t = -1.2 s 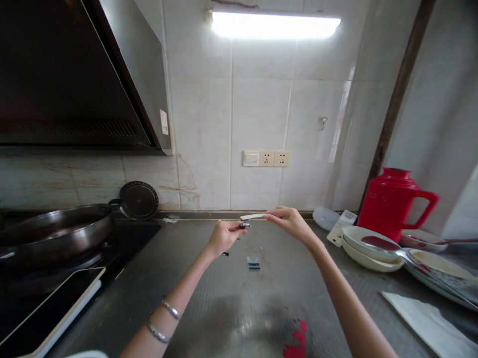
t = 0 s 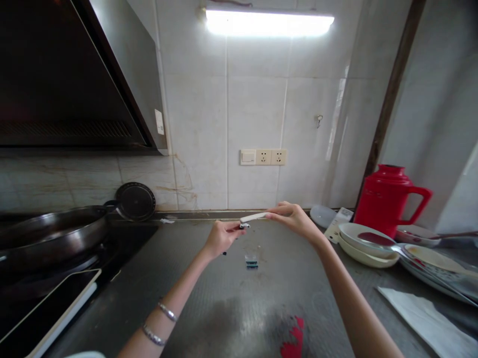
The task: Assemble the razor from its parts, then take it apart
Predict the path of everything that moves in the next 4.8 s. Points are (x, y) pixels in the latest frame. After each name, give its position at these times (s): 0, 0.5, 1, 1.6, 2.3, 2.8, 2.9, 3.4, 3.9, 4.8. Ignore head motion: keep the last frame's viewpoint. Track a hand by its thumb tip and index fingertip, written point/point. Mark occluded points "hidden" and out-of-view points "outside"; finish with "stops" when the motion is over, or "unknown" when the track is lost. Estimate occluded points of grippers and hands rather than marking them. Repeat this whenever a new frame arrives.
black and silver razor handle: (240, 230) (239, 228) (240, 229) (241, 230) (241, 230) (242, 230) (242, 230) (242, 231) (240, 228) (230, 219)
white toothbrush: (263, 215) (261, 214) (265, 215) (266, 211) (269, 213) (265, 211) (267, 211) (263, 214) (271, 202) (257, 220)
left hand: (245, 232)/(247, 227) (244, 231)/(246, 226) (246, 232)/(247, 227) (246, 232)/(248, 228) (246, 230)/(247, 227) (247, 231)/(248, 228) (247, 231)/(249, 228) (247, 232)/(248, 229) (245, 229)/(247, 226) (229, 216)/(236, 222)
right hand: (267, 215)/(264, 216) (267, 215)/(264, 216) (270, 216)/(266, 216) (271, 213)/(267, 212) (272, 215)/(268, 214) (271, 213)/(267, 213) (272, 213)/(268, 213) (270, 215)/(266, 213) (276, 206)/(272, 205) (259, 231)/(253, 221)

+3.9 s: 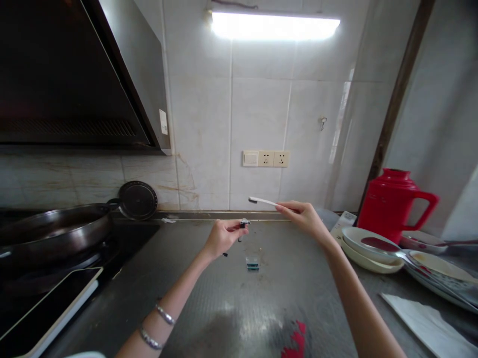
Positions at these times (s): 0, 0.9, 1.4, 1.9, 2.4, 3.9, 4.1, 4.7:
black and silver razor handle: (242, 230) (232, 220) (236, 219) stops
white toothbrush: (273, 204) (259, 222) (257, 224) (258, 232) (250, 236) (250, 239) (255, 235) (247, 240)
left hand: (247, 231)/(249, 227) (231, 217)/(238, 223) (240, 222)/(240, 227) (240, 221)/(239, 229) (237, 219)/(237, 226) (238, 221)/(239, 228) (240, 222)/(239, 229) unknown
right hand: (279, 208)/(274, 207) (261, 233)/(255, 222) (257, 237)/(254, 223) (260, 247)/(259, 233) (252, 251)/(253, 235) (253, 248)/(250, 236) (256, 247)/(253, 235) (251, 249)/(250, 235)

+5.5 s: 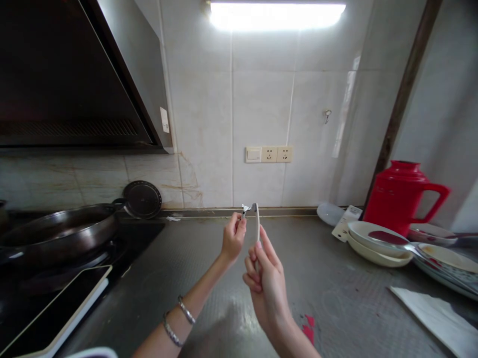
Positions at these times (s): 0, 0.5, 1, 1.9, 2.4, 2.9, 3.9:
black and silver razor handle: (242, 216) (242, 217) (241, 216) (248, 218) (244, 227) stops
white toothbrush: (258, 232) (257, 232) (253, 240) (295, 180) (271, 205) (268, 209) (269, 210)
left hand: (246, 220)/(245, 226) (247, 221)/(246, 226) (246, 220)/(245, 224) (249, 217)/(254, 222) (252, 222)/(248, 232) (254, 224)/(246, 234) (251, 224)/(245, 238)
right hand: (257, 245)/(258, 229) (258, 246)/(259, 230) (254, 248)/(257, 232) (300, 178)/(294, 202) (277, 202)/(283, 213) (273, 204)/(280, 215) (272, 201)/(281, 214)

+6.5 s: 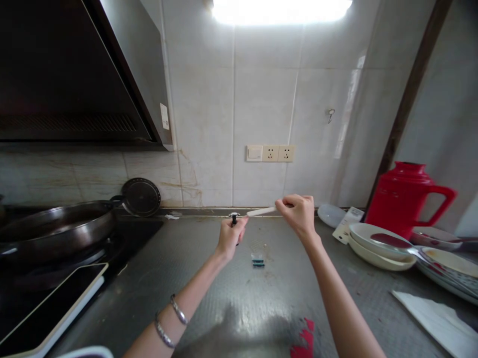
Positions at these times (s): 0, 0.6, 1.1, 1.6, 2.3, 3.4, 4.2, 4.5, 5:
black and silver razor handle: (235, 227) (238, 228) (241, 227) (243, 228) (244, 227) (244, 235) stops
white toothbrush: hidden (258, 218) (256, 236) (250, 238) (257, 235) (258, 217) stops
left hand: (248, 218)/(239, 237) (250, 218)/(246, 232) (252, 219)/(247, 236) (255, 220)/(248, 237) (254, 220)/(248, 237) (245, 222)/(248, 225) (250, 226)/(252, 229) stops

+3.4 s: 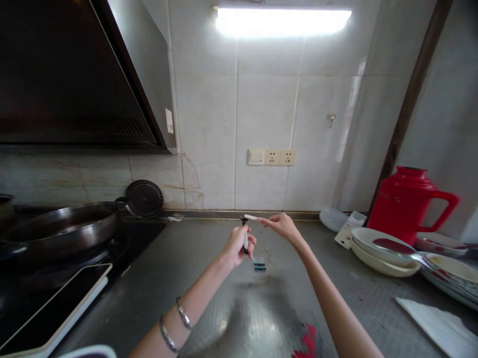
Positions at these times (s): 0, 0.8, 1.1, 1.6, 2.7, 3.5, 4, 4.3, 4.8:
white toothbrush: (260, 220) (261, 222) (261, 221) (263, 219) (280, 222) (256, 289) stops
right hand: (261, 219)/(266, 228) (263, 221)/(269, 231) (264, 220)/(272, 230) (264, 219)/(269, 229) (280, 225)/(283, 236) (254, 279)/(258, 284) (252, 278)/(256, 283) (251, 277)/(256, 282) (264, 254)/(261, 257)

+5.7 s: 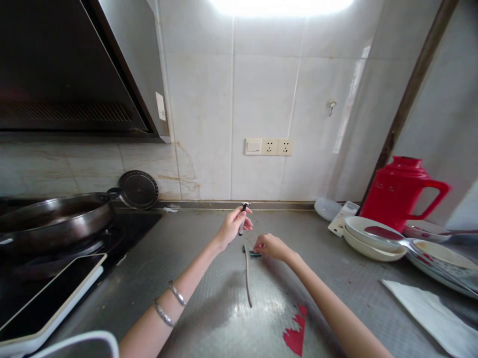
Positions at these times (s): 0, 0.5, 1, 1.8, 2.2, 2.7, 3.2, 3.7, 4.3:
razor blade cartridge: (255, 252) (255, 252) (255, 251) (255, 233) (254, 213) (249, 206) stops
left hand: (247, 212)/(251, 213) (248, 213)/(251, 215) (248, 213)/(252, 214) (246, 210)/(250, 212) (242, 207)/(246, 210) (247, 214)/(244, 212) (257, 226)/(249, 221) (255, 224)/(244, 222) (254, 224)/(243, 222)
right hand: (257, 250)/(255, 252) (257, 251)/(255, 253) (257, 251)/(256, 254) (259, 235)/(256, 238) (258, 218)/(252, 215) (256, 210)/(252, 207) (255, 206)/(249, 204) stops

